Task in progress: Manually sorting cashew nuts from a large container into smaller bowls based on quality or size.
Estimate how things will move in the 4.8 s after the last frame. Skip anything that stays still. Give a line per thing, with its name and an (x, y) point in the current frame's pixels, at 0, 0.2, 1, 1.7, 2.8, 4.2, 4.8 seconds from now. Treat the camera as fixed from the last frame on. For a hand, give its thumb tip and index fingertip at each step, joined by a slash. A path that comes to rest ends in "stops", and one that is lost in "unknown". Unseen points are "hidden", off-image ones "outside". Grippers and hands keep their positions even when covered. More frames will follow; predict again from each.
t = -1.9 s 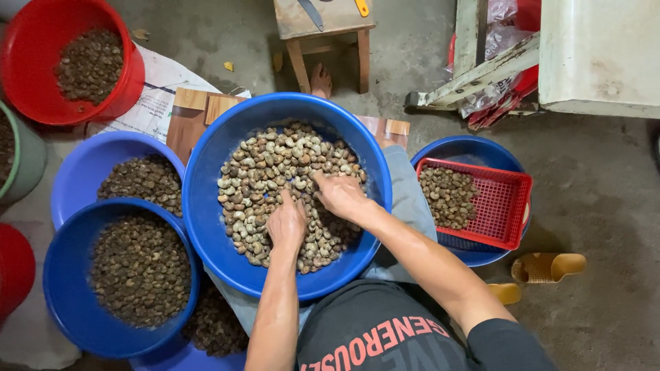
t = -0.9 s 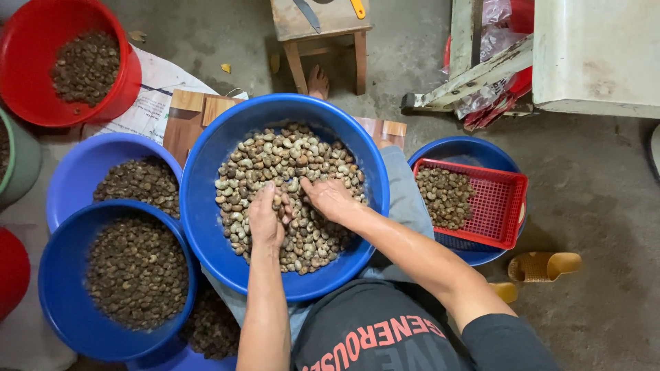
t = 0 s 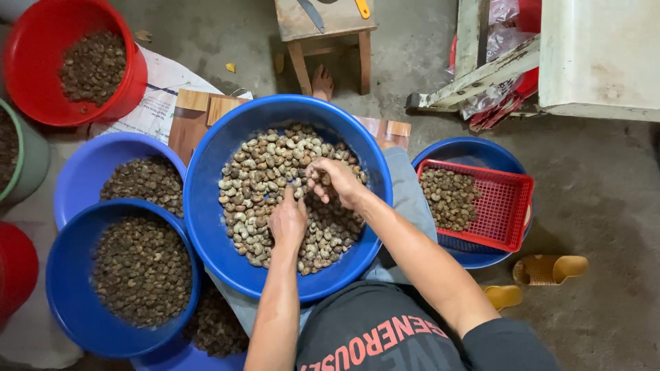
handful of cashew nuts: (323, 179) (321, 183) (312, 202) (400, 181) hidden hidden hidden
left hand: (303, 201)/(295, 193) (302, 199)/(293, 189) (314, 202)/(311, 193) (301, 212)/(303, 207) (342, 202)/(341, 196) (337, 217)/(331, 208) (345, 198)/(341, 190)
right hand: (311, 160)/(311, 171) (308, 165)/(311, 175) (304, 172)/(294, 189) (403, 151)/(391, 162) (350, 174)/(346, 163) (344, 189)/(341, 182) (348, 153)/(350, 165)

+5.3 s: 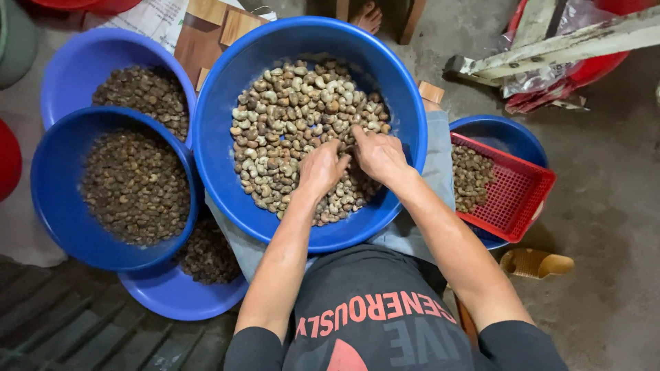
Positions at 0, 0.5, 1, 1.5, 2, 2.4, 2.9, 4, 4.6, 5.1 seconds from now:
left hand: (346, 160)/(339, 156) (347, 146)/(347, 139) (342, 151)/(340, 143) (338, 150)/(338, 149) (339, 149)/(338, 149) (340, 161)/(339, 157) (346, 163)/(341, 162) (333, 156)/(333, 162) (334, 178)/(332, 166) (338, 175)/(333, 163)
right hand: (360, 147)/(359, 138) (363, 134)/(366, 133) (356, 143)/(358, 148) (359, 157)/(351, 143) (360, 158)/(348, 144) (352, 133)/(353, 137) (355, 148)/(358, 150) (352, 174)/(347, 168) (347, 175)/(346, 159) (368, 121)/(368, 125)

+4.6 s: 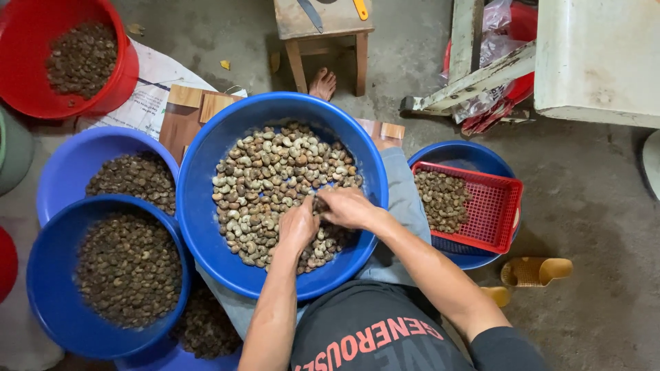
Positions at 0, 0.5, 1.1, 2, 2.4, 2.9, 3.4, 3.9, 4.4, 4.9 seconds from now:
handful of cashew nuts: hidden (340, 188) hidden hidden hidden hidden hidden (329, 175) (322, 180) (315, 184)
left hand: (317, 220)/(314, 209) (320, 217)/(315, 207) (288, 180)/(291, 189) (313, 195)/(314, 187) (304, 175)/(301, 165) (283, 169)/(287, 170) (293, 180)/(294, 178) (307, 183)/(300, 179) (290, 176)/(290, 179) (272, 183)/(284, 182)
right hand: (326, 215)/(324, 201) (330, 165)/(333, 169) (343, 191)/(337, 183) (328, 180)/(332, 174) (333, 177)/(329, 172) (329, 176)/(318, 164) (315, 175)/(323, 173) (319, 150)/(319, 164) (319, 184)/(319, 177) (315, 189)/(316, 176)

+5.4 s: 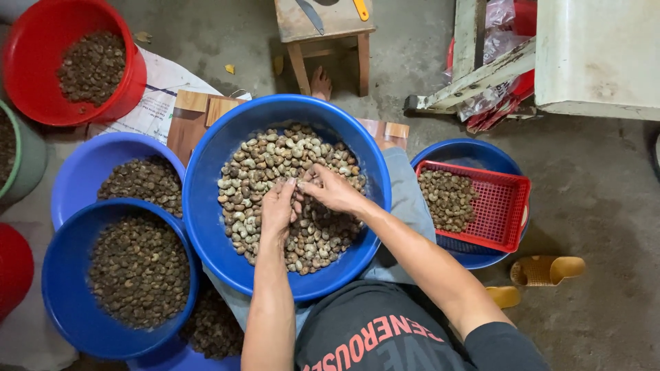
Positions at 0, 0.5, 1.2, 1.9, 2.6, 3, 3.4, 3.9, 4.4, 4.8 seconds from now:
handful of cashew nuts: (312, 187) (309, 199) (310, 195) (449, 179) hidden hidden hidden hidden hidden hidden
left hand: (289, 180)/(294, 189) (295, 178)/(298, 181) (287, 180)/(292, 172) (307, 194)/(310, 191) (312, 203)/(313, 200) (311, 203)/(311, 200) (319, 206)/(317, 202) (319, 205)/(317, 202) (310, 196)/(309, 187) (300, 197)/(303, 190)
right hand: (302, 189)/(307, 183) (304, 176)/(301, 186) (303, 161)/(314, 184) (462, 159)/(448, 162) (395, 148)/(401, 128) (327, 183)/(320, 155) (330, 182)/(326, 179) (331, 190)/(324, 186) (316, 201)/(314, 186) (319, 193)/(314, 184)

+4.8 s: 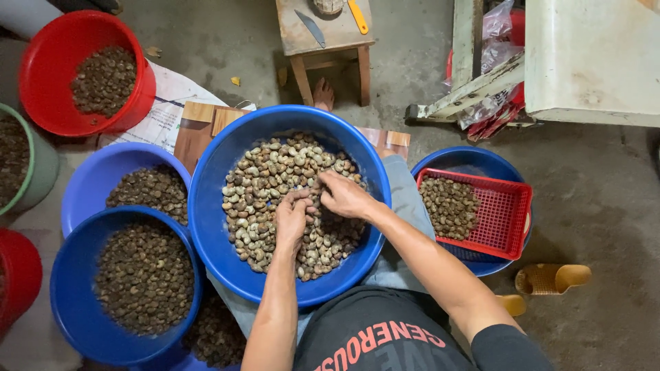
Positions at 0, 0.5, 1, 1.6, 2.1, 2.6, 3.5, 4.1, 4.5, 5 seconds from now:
left hand: (305, 201)/(308, 194) (314, 206)/(317, 195) (322, 208)/(317, 204) (320, 208)/(319, 205) (312, 194)/(311, 194) (278, 182)/(286, 186) (318, 204)/(312, 204) (285, 183)/(298, 189) (308, 194)/(305, 191) (313, 196)/(306, 193)
right hand: (323, 196)/(319, 188) (334, 190)/(336, 178) (335, 198)/(336, 185) (326, 191)/(333, 185) (330, 170)/(332, 174) (328, 198)/(331, 191) (324, 187)/(327, 174) (317, 184)/(325, 182) (317, 167)/(326, 179) (334, 182)/(342, 179)

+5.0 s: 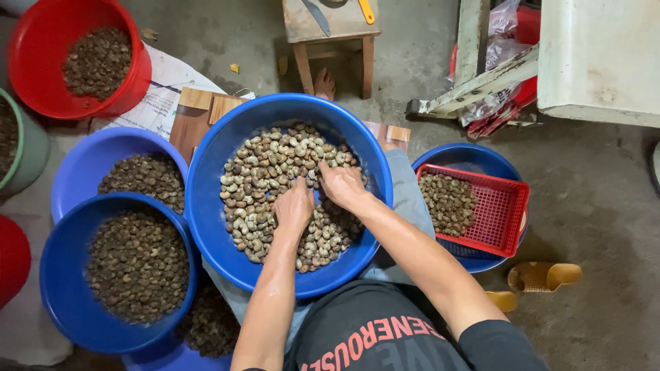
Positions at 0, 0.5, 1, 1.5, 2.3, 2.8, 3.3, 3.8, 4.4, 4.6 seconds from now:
handful of cashew nuts: hidden hidden hidden hidden hidden (272, 201) (274, 204) (298, 211) (310, 219) (318, 215)
left hand: (312, 191)/(305, 188) (312, 198)/(302, 191) (306, 203)/(303, 201) (308, 205)/(304, 204) (310, 203)/(303, 200) (264, 189)/(273, 187) (259, 184)/(270, 184) (278, 184)/(289, 186) (292, 195)/(299, 188) (280, 197)/(287, 188)
right hand: (332, 177)/(341, 174) (324, 184)/(326, 176) (307, 174)/(308, 173) (306, 171)/(313, 180) (322, 191)/(321, 188) (317, 189)/(314, 183) (298, 201)/(305, 197) (300, 191)/(301, 206) (303, 192)/(299, 207) (313, 182)/(305, 200)

